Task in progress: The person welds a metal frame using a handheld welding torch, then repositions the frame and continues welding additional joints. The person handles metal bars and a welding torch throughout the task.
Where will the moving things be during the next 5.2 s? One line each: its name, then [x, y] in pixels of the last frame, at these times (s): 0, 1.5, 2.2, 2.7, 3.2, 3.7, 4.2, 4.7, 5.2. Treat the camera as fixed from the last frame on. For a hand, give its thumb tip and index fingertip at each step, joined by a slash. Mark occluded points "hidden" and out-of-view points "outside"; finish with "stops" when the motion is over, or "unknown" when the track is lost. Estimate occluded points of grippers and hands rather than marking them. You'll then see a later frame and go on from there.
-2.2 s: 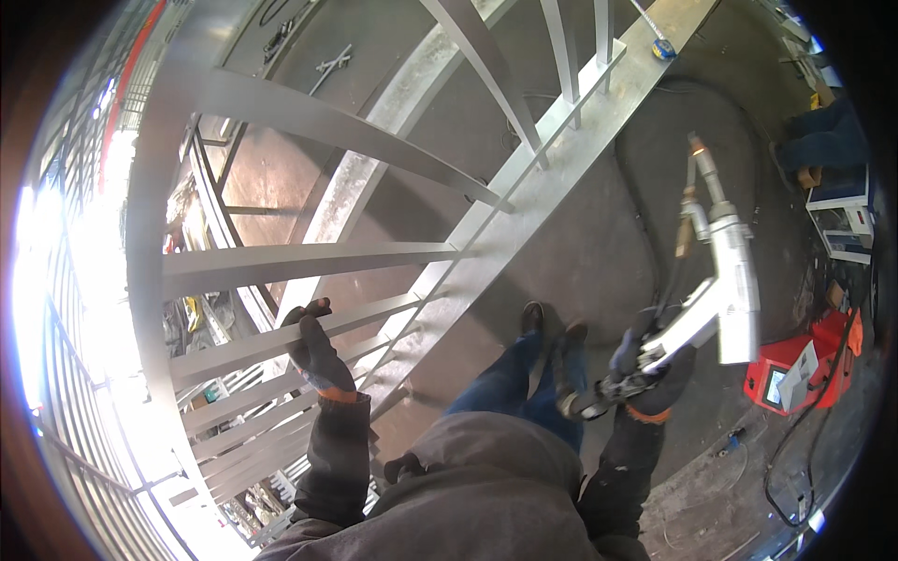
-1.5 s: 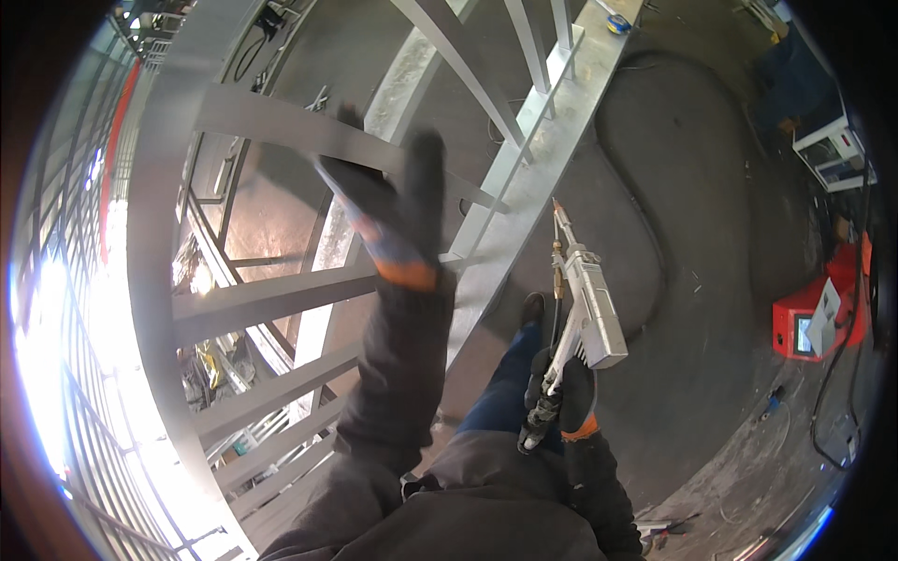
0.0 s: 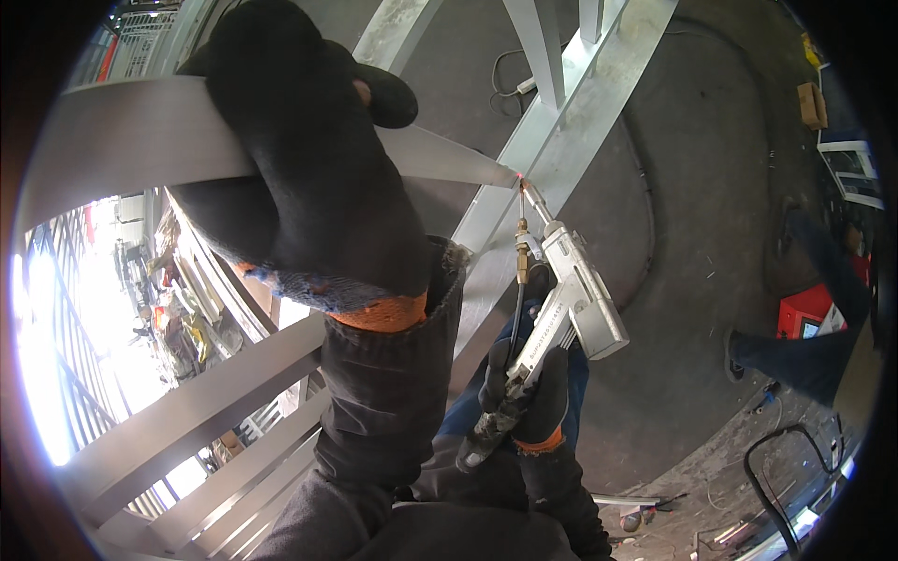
silver handheld welding torch: [567, 295] [565, 293] [610, 326] [580, 328] [570, 329] [563, 326] stops
left hand: [337, 113]/[340, 14] [381, 48]/[412, 5] [235, 436]/[193, 396] [345, 257]/[353, 195] [344, 227]/[356, 170] [308, 218]/[338, 150] [322, 175]/[333, 137] [383, 149]/[365, 107] [341, 182]/[345, 126]
right hand: [567, 353]/[497, 351] [551, 351]/[489, 358] [613, 379]/[543, 386] [582, 379]/[523, 389] [560, 385]/[513, 392] [551, 382]/[502, 394] [545, 383]/[502, 391] [535, 388]/[502, 393] [546, 381]/[500, 384]

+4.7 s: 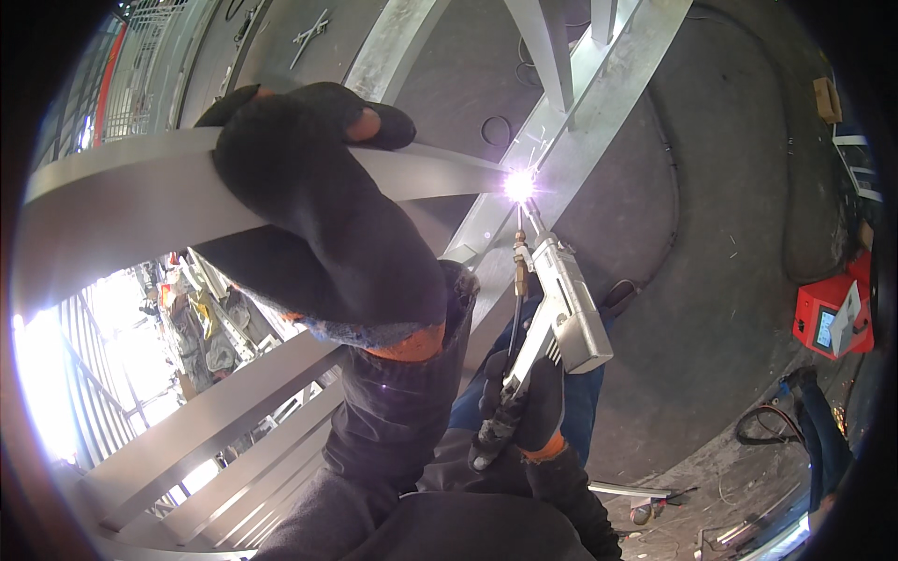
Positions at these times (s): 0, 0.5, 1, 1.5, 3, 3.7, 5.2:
silver handheld welding torch: [560, 302] [564, 297] [554, 294] [551, 292] [568, 322] [562, 319] [558, 322]
left hand: [274, 114]/[283, 75] [247, 153]/[259, 98] [219, 181]/[236, 117] [228, 166]/[246, 113] [247, 259]/[231, 235] [360, 224]/[364, 188] [371, 242]/[372, 186]
right hand: [533, 364]/[498, 368] [544, 358]/[497, 359] [539, 357]/[483, 357] [529, 353]/[485, 356] [560, 376]/[508, 381] [550, 371]/[496, 370] [541, 372]/[497, 378]

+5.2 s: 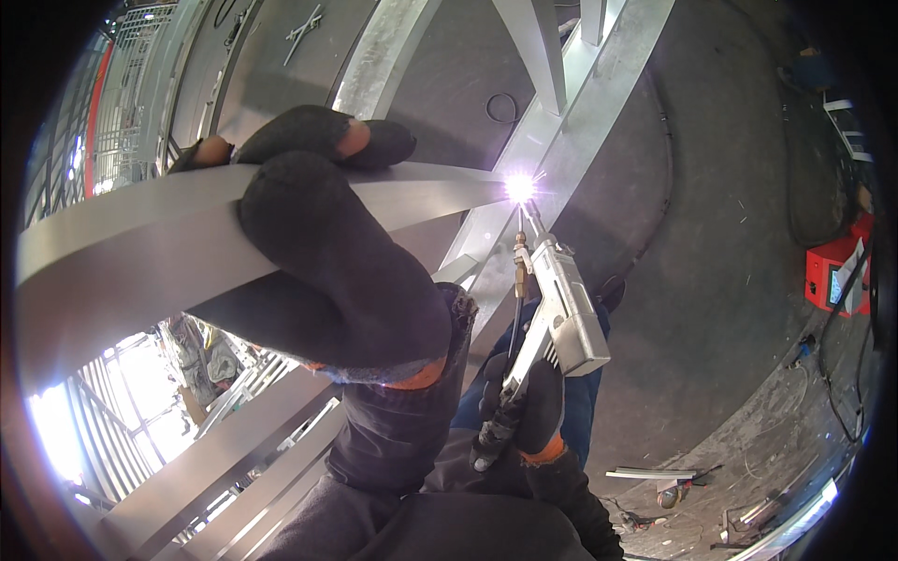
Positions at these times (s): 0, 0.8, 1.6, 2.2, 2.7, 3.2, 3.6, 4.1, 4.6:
silver handheld welding torch: [558, 304] [585, 315] [569, 339] [557, 340] [550, 342] [545, 343] [544, 346] [559, 350] [574, 364]
left hand: [249, 178]/[278, 130] [268, 184]/[208, 134] [362, 304]/[341, 257] [403, 307]/[383, 255] [404, 314]/[383, 260] [405, 309]/[378, 257] [409, 309]/[384, 258] [420, 295]/[385, 249] [369, 399]/[325, 369]
right hand: [545, 363]/[496, 374] [572, 377]/[515, 372] [560, 392]/[512, 396] [537, 391]/[504, 389] [536, 389]/[497, 392] [533, 390]/[495, 397] [531, 393]/[493, 401] [543, 400]/[507, 400] [572, 407]/[524, 409]

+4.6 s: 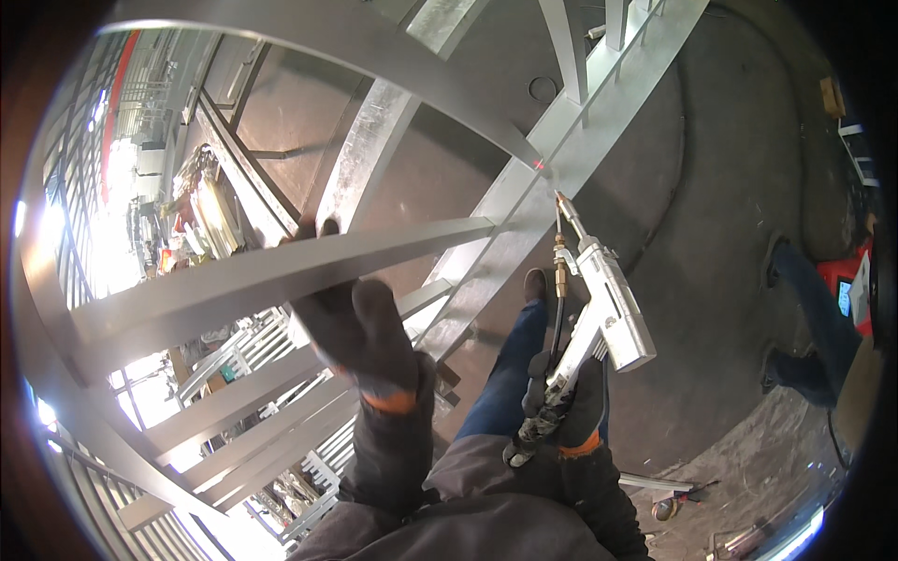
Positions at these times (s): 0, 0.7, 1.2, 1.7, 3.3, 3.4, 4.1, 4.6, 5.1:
silver handheld welding torch: [602, 304] [579, 308] [577, 312] [573, 315] [594, 346] [594, 348] [531, 363] [528, 359] [521, 361]
left hand: [349, 282]/[302, 244] [493, 200]/[456, 165] [500, 216]/[463, 174] [501, 226]/[465, 186] [417, 443]/[330, 418] [405, 422]/[327, 390] [395, 333]/[360, 305] [392, 338]/[369, 312] [402, 337]/[355, 306]
right hand: [599, 356]/[539, 361] [572, 355]/[523, 364] [563, 359]/[522, 364] [552, 362]/[522, 366] [582, 391]/[537, 392] [579, 392]/[536, 394] [517, 406]/[482, 408] [512, 401]/[475, 403] [507, 400]/[470, 400]

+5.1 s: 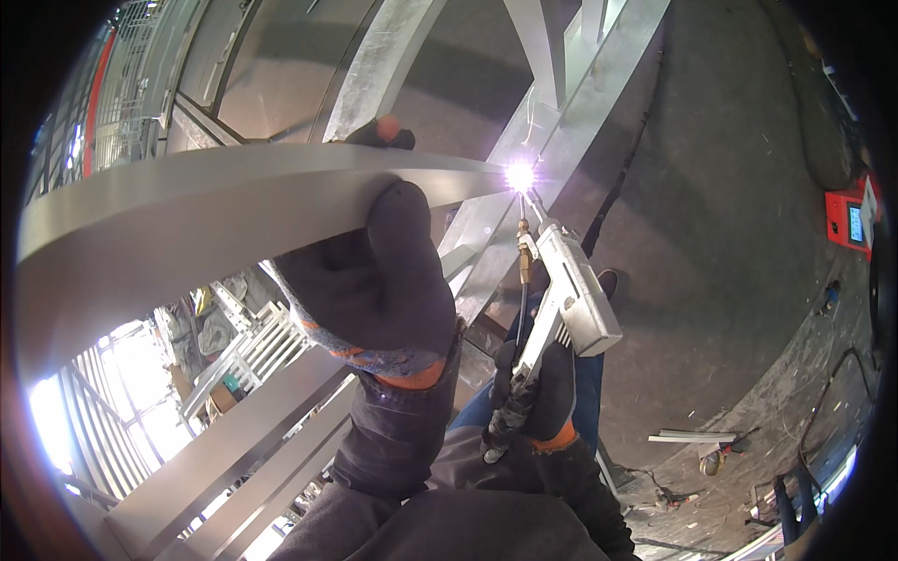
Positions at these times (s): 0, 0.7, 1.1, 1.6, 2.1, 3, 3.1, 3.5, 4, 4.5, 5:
silver handheld welding torch: [568, 288] [557, 301] [591, 314] [604, 321] [581, 325] [570, 328] [566, 329] [565, 331] [560, 334] [555, 337] [592, 342]
left hand: [392, 184]/[305, 146] [369, 190]/[321, 155] [419, 306]/[271, 262] [265, 351]/[272, 286] [363, 272]/[368, 236] [401, 271]/[434, 243] [403, 271]/[432, 243] [402, 270]/[396, 230] [402, 267]/[398, 231] [407, 269]/[411, 237] [422, 252]/[432, 231]
right hand: [559, 344]/[505, 357] [548, 356]/[504, 366] [581, 373]/[528, 380] [602, 375]/[545, 387] [572, 378]/[528, 389] [560, 375]/[521, 387] [556, 376]/[521, 388] [553, 377]/[519, 390] [551, 377]/[518, 389] [549, 382]/[512, 394] [581, 392]/[532, 387]

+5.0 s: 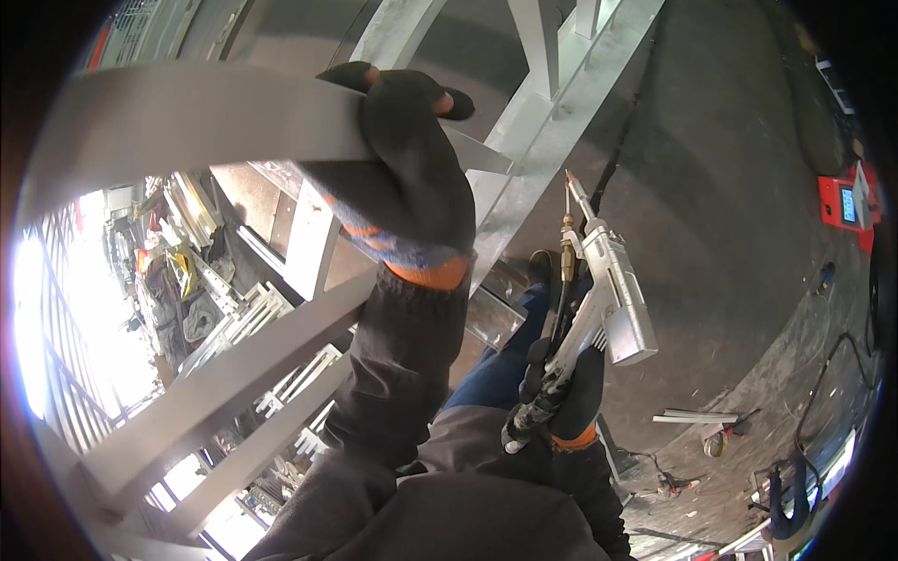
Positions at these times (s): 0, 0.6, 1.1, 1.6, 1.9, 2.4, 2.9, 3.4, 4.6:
silver handheld welding torch: [608, 289] [590, 312] [544, 342] [528, 339] [525, 339] [523, 340] [522, 342] [514, 346] [517, 363]
left hand: [389, 84]/[406, 75] [268, 313]/[260, 243] [266, 331]/[294, 269] [280, 323]/[299, 266] [283, 329]/[301, 275] [267, 343]/[298, 278] [270, 355]/[303, 288] [274, 355]/[305, 291] [230, 400]/[244, 338]
right hand: [598, 350]/[537, 349] [590, 362]/[536, 368] [536, 392]/[484, 395] [524, 390]/[468, 393] [520, 392]/[466, 394] [509, 391]/[475, 381] [507, 390]/[476, 377] [495, 392]/[465, 404] [505, 403]/[477, 408]

